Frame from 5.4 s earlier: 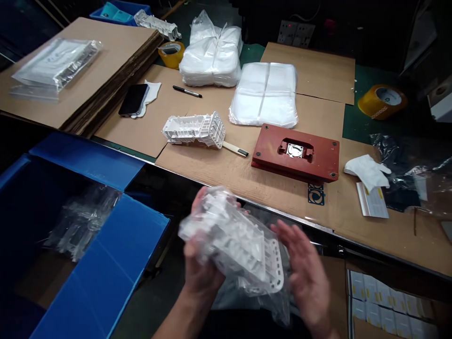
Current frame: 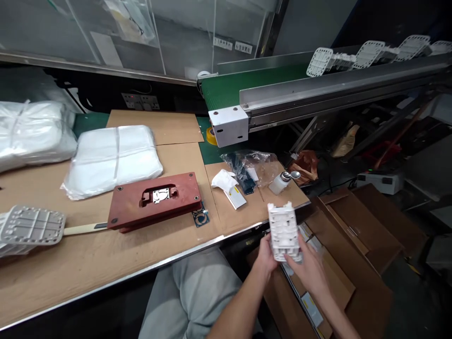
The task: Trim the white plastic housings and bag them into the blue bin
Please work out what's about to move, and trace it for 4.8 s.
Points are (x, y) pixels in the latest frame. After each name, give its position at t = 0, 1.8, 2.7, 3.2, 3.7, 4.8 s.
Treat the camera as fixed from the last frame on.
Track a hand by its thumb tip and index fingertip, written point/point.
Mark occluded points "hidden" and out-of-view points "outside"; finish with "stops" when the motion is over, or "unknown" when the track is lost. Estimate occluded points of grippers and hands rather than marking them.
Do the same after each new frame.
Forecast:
white plastic housing with teal fan plate: (283, 232) outside hidden hidden outside outside
clear plastic bag: hidden (186, 310) (275, 258) (332, 309) stops
left hand: (276, 228)/(283, 228) outside unknown
right hand: (290, 252)/(300, 232) outside (278, 271)/(279, 265) (273, 251)/(273, 249) (239, 205)/(240, 198) (251, 206)/(254, 206)

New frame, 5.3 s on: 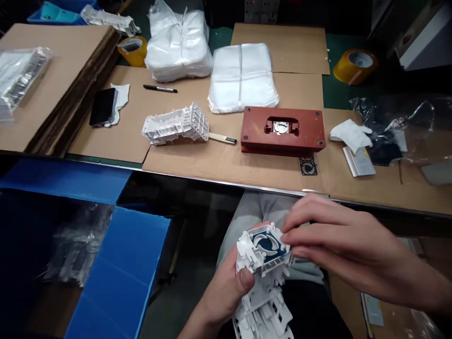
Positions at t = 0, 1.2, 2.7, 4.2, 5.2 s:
white plastic housing with teal fan plate: (263, 281) (273, 309) (273, 314) (268, 318) (271, 314)
left hand: (248, 273)/(263, 226) (263, 272)/(281, 265) (261, 276)/(276, 268) (257, 277)/(270, 272) (261, 281)/(276, 266)
right hand: (299, 253)/(283, 253) (294, 271)/(294, 288) (293, 276)/(297, 295) (294, 285)/(302, 298) (291, 280)/(302, 298)

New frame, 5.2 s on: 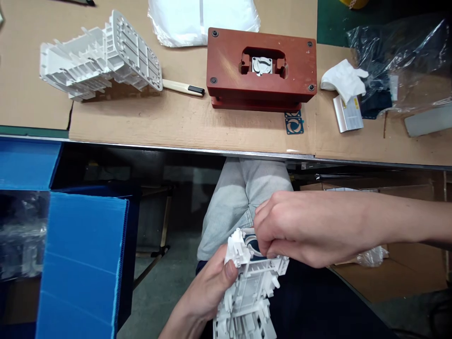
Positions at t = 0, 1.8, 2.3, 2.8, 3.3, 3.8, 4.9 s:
white plastic housing with teal fan plate: (251, 284) hidden hidden (207, 239) (214, 257) (215, 256) (223, 254)
cream-handled trimming knife: (183, 88) (183, 88) (173, 102) (258, 165) (326, 155) hidden (302, 280)
right hand: (271, 249)/(284, 267) (238, 117)/(220, 112) (165, 124)/(171, 116) (258, 168)/(250, 158) (386, 177)/(304, 168) unknown

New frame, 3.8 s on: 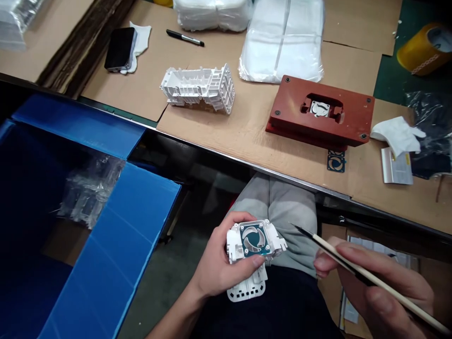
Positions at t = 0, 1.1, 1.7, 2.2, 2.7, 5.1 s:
white plastic housing with teal fan plate: (252, 254) (256, 256) (255, 256) (255, 256) (255, 255) (252, 270)
left hand: (266, 258)/(257, 226) (273, 274)/(261, 230) (272, 276)/(261, 231) (271, 273)/(262, 231) (272, 269)/(260, 228) (272, 263)/(263, 240)

